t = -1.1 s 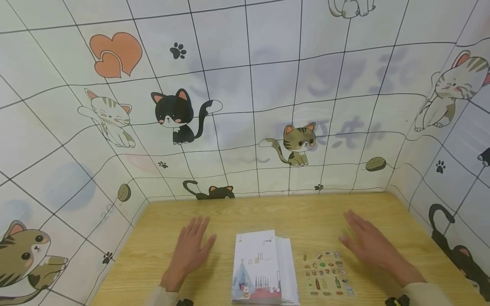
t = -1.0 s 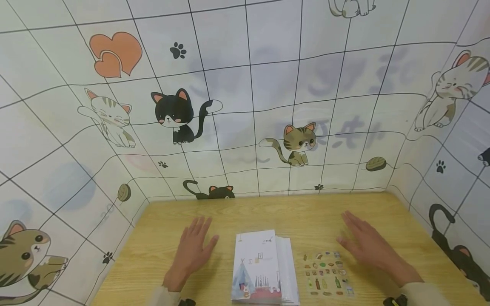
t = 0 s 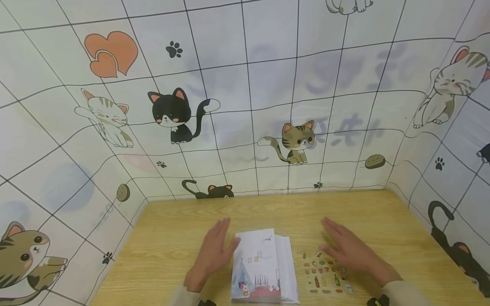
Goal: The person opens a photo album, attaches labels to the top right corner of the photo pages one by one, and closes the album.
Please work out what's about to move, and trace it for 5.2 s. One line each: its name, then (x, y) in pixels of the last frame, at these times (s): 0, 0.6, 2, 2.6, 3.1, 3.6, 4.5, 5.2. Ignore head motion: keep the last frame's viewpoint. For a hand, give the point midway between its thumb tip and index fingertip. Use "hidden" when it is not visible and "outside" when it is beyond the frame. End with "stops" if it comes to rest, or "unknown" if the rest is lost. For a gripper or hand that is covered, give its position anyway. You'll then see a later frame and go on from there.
left hand: (236, 229) (250, 234) (278, 248) (273, 245) (266, 240) (257, 237) (232, 229) (215, 231)
right hand: (325, 234) (312, 238) (285, 260) unknown

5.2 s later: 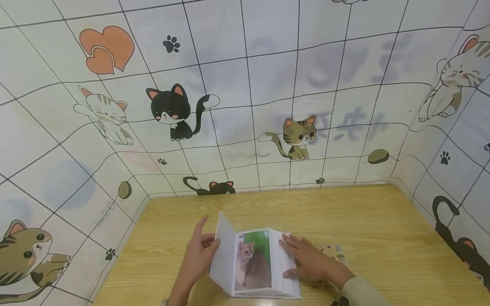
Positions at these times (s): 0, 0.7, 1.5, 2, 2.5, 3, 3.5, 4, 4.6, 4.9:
white photo album: (255, 262) (247, 262) stops
left hand: (216, 228) (203, 232) (196, 238) (195, 240) (194, 243) stops

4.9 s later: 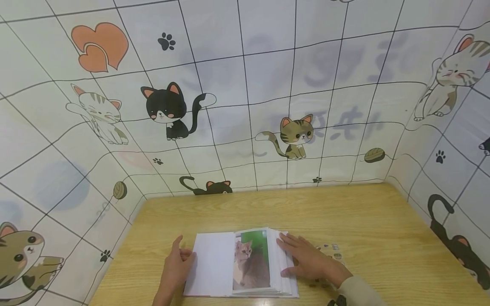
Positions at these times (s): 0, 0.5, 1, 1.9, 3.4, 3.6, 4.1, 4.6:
left hand: (190, 246) (195, 242) (215, 245) (248, 252) (322, 305) outside outside (322, 303)
right hand: (283, 255) (283, 256) (297, 249) (317, 250) stops

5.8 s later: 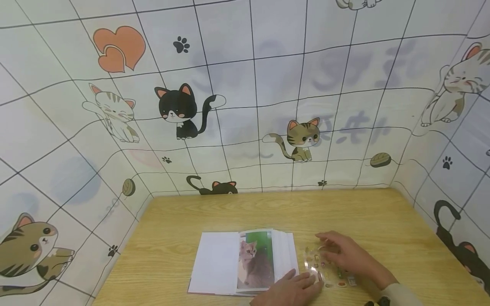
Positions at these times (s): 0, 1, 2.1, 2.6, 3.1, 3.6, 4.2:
clear sticker sheet: (327, 267) (328, 267) (331, 265) (329, 262) (322, 263) (315, 268) (313, 272)
left hand: (327, 304) (326, 300) (309, 263) (303, 251) (298, 244) stops
right hand: (322, 245) (326, 242) (332, 237) (333, 233) (325, 236) (318, 240) (307, 245)

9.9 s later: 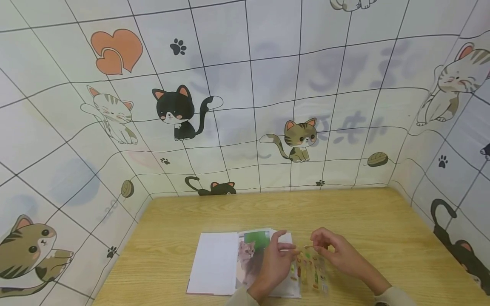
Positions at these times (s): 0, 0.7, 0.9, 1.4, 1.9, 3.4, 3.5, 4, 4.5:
clear sticker sheet: (309, 269) (312, 266) (313, 267) (317, 269) (322, 273) stops
left hand: (293, 242) (294, 243) (295, 244) (299, 245) (304, 249) (294, 245) (291, 243) (278, 240) (269, 243)

